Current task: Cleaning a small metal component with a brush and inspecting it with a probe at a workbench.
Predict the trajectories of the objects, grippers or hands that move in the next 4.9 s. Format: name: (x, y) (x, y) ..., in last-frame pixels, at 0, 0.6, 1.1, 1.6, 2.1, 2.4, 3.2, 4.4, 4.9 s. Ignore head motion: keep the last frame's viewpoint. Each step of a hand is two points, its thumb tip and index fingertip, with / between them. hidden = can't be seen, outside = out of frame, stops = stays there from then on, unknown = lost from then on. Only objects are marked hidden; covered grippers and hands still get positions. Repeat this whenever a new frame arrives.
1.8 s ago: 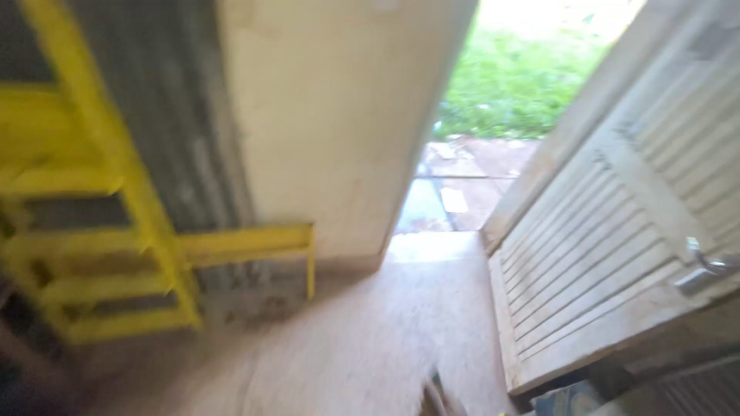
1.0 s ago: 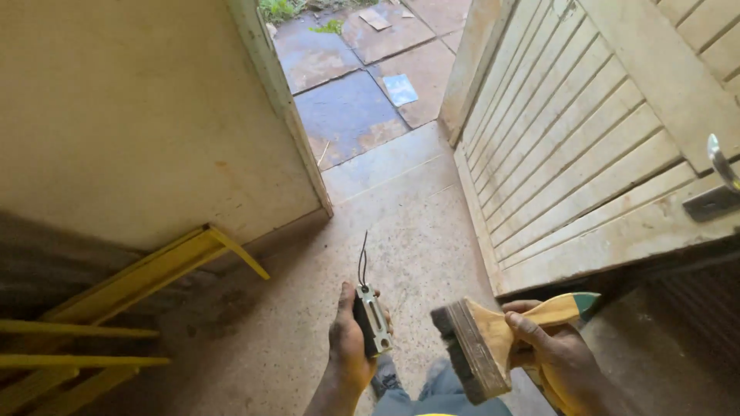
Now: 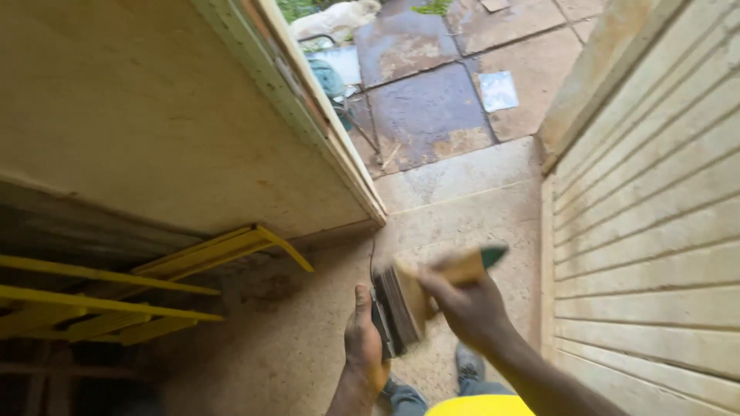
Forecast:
dark cylindrical capacitor with metal bracket and wires: (383, 327) (374, 306) (330, 299) (341, 305) (319, 306) (353, 318) (338, 335) (331, 348) (303, 342)
wide wooden paintbrush with green tip: (423, 291) (422, 291) (427, 321) (377, 300) (398, 349) (361, 286) (391, 297) (383, 346) (430, 322)
left hand: (353, 284)/(387, 288) (346, 270)/(373, 267) (295, 272)/(332, 263) (317, 281)/(328, 276) (286, 290)/(295, 283) (325, 288)/(334, 279) (318, 310)/(350, 296) (299, 318)/(330, 297) (255, 320)/(292, 306)
right hand: (417, 277)/(418, 290) (406, 273)/(407, 280) (419, 308)/(418, 308) (362, 302)/(365, 309) (373, 343)/(384, 350) (346, 283)/(352, 279) (397, 294)/(398, 298) (376, 330)/(379, 334) (422, 320)/(421, 317)

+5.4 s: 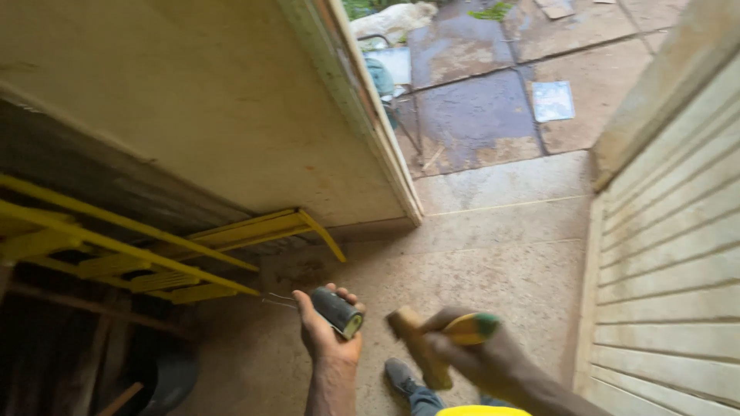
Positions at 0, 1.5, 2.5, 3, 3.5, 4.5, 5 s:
dark cylindrical capacitor with metal bracket and wires: (336, 312) (365, 322) (349, 324) (356, 327) (376, 330) (378, 341) (387, 342)
wide wooden paintbrush with green tip: (437, 341) (419, 324) (452, 316) (448, 327) (416, 325) (417, 330) (422, 320)
left hand: (294, 293)/(330, 288) (378, 316)/(381, 303) (314, 293)/(344, 291) (344, 300)/(354, 296) (346, 297)/(364, 301) (356, 294)/(358, 305) (363, 298)/(369, 312)
right hand: (434, 340)/(425, 330) (421, 325)/(417, 321) (448, 312)/(445, 315) (450, 307)/(443, 308) (413, 332)/(411, 324) (408, 327)/(406, 322) (407, 325)/(405, 318)

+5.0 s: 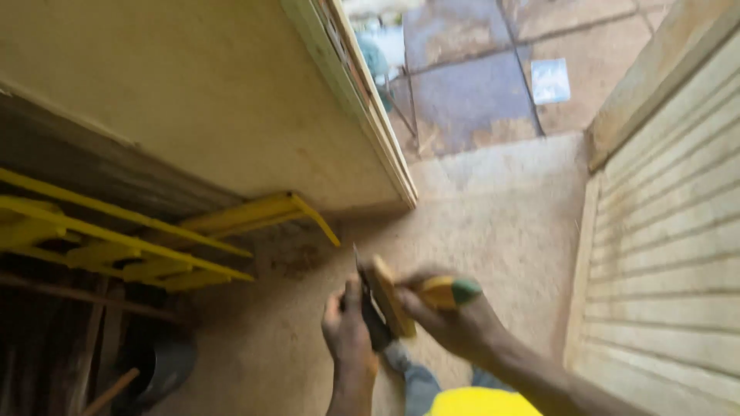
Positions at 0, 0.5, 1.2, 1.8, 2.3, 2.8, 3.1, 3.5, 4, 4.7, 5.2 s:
dark cylindrical capacitor with metal bracket and wires: (373, 320) (348, 306) (356, 308) (345, 306) (359, 310) (337, 310) (348, 313) (349, 319) (354, 310) (328, 296) (316, 304)
wide wooden paintbrush with green tip: (408, 297) (382, 300) (412, 311) (444, 290) (411, 323) (455, 282) (411, 307) (424, 295) (428, 304) (379, 320) (408, 332)
left hand: (349, 277)/(356, 291) (322, 274)/(330, 283) (324, 279)/(345, 269) (310, 278)/(336, 267) (339, 275)/(352, 259) (355, 295)/(334, 263) (385, 322)/(361, 267) (367, 301)/(352, 279) (359, 293)/(361, 276) (281, 282)/(324, 271) (274, 296)/(306, 286)
right hand: (394, 302)/(392, 296) (378, 312)/(381, 307) (408, 314)/(411, 312) (445, 285)/(445, 284) (415, 306)/(415, 308) (453, 281)/(452, 276) (419, 295)/(410, 294) (427, 285)/(425, 277) (431, 295)/(428, 290) (372, 334)/(382, 333) (414, 342)/(407, 329)

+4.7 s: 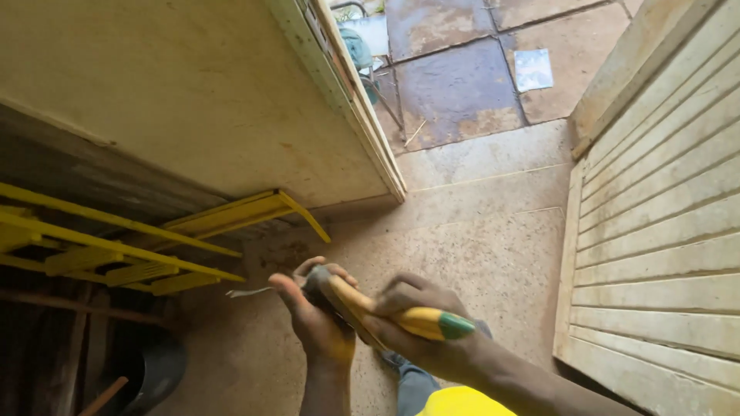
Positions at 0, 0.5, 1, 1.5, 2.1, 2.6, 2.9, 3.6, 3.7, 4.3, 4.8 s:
dark cylindrical capacitor with metal bracket and wires: (324, 292) (312, 301) (311, 306) (309, 304) (307, 298) (330, 291) (331, 298) (345, 313) stops
wide wooden paintbrush with green tip: (376, 314) (406, 326) (431, 297) (443, 312) (444, 312) (446, 299) (431, 306) (436, 318) (435, 320) stops
left hand: (276, 280)/(319, 267) (269, 295)/(302, 283) (265, 298)/(300, 286) (269, 306)/(310, 294) (264, 306)/(296, 296) (289, 279)/(316, 266) (284, 280)/(332, 268) (311, 283)/(349, 286) stops
right hand: (369, 329)/(380, 327) (412, 336)/(405, 323) (425, 299)/(424, 290) (439, 308)/(436, 304) (441, 307)/(438, 301) (445, 296)/(445, 289) (432, 303)/(428, 295) (435, 314)/(432, 311) (434, 316)/(432, 313) stops

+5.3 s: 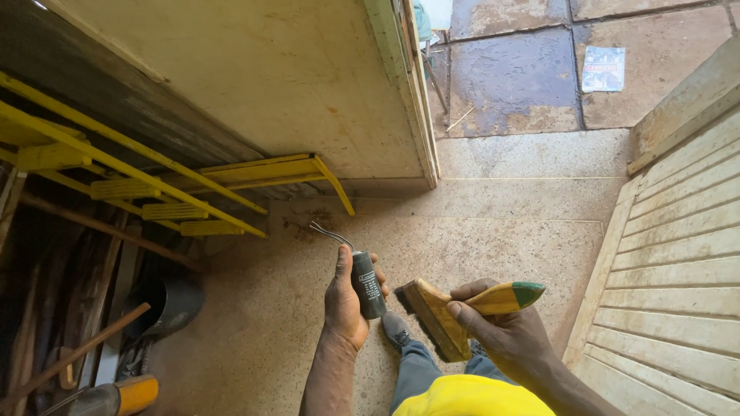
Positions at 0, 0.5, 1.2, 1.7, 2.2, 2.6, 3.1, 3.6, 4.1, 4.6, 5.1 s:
dark cylindrical capacitor with metal bracket and wires: (367, 285) (369, 284) (371, 283) (388, 282) (393, 254) (415, 263) (388, 261) (384, 274) (375, 269) (396, 281) (387, 274)
wide wooden paintbrush with green tip: (456, 312) (456, 311) (457, 309) (454, 284) (476, 292) (468, 281) (446, 270) (443, 273) (470, 268) (449, 265) (435, 260)
left hand: (342, 249)/(376, 260) (343, 249)/(377, 259) (346, 247)/(380, 257) (360, 245)/(395, 262) (365, 222)/(403, 231) (395, 221)/(418, 248) (374, 221)/(388, 237) (366, 233)/(395, 238) (340, 232)/(393, 233) (369, 234)/(400, 261) (362, 242)/(407, 245)
right hand: (454, 307)/(452, 303) (454, 306)/(453, 302) (455, 304)/(454, 299) (457, 278)/(458, 277) (485, 272)/(486, 272) (472, 271)/(475, 268) (459, 262)/(459, 258) (447, 257)/(450, 259) (468, 263)/(468, 264) (449, 257)/(450, 260) (434, 258)/(436, 259)

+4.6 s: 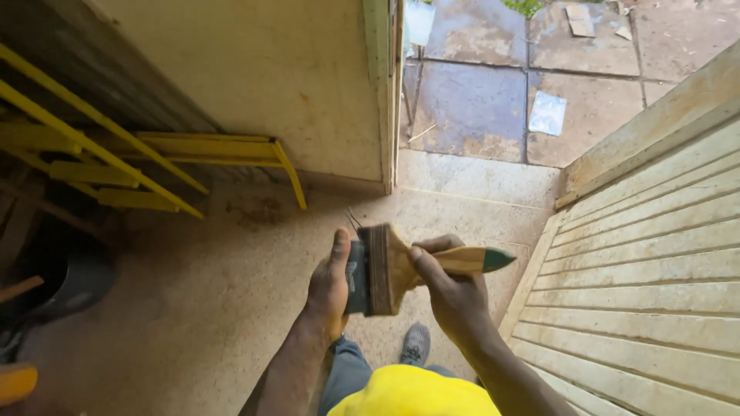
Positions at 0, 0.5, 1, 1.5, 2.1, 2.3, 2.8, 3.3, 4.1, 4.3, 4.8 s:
dark cylindrical capacitor with metal bracket and wires: (355, 277) (347, 269) (338, 260) (342, 261) (251, 321) (188, 364) (161, 356) (216, 332) (209, 332) (211, 347) (159, 361)
wide wooden paintbrush with green tip: (410, 267) (398, 260) (431, 257) (436, 264) (374, 284) (293, 296) (163, 347) (247, 322) (236, 333) (233, 331) (197, 379)
left hand: (334, 226)/(360, 258) (326, 233)/(368, 243) (338, 220)/(355, 226) (333, 220)/(342, 230) (212, 288)/(249, 298) (145, 334)/(179, 339) (164, 346)/(163, 320) (180, 279)/(219, 282) (180, 277)/(220, 287) (174, 293)/(222, 300) (115, 326)/(174, 316)
right hand: (412, 259)/(412, 262) (398, 258)/(399, 259) (430, 252)/(429, 252) (441, 249)/(441, 253) (372, 265)/(375, 267) (291, 278)/(296, 279) (169, 334)/(185, 327) (242, 305)/(255, 306) (235, 319)/(251, 315) (227, 314)/(240, 315) (195, 359)/(211, 359)

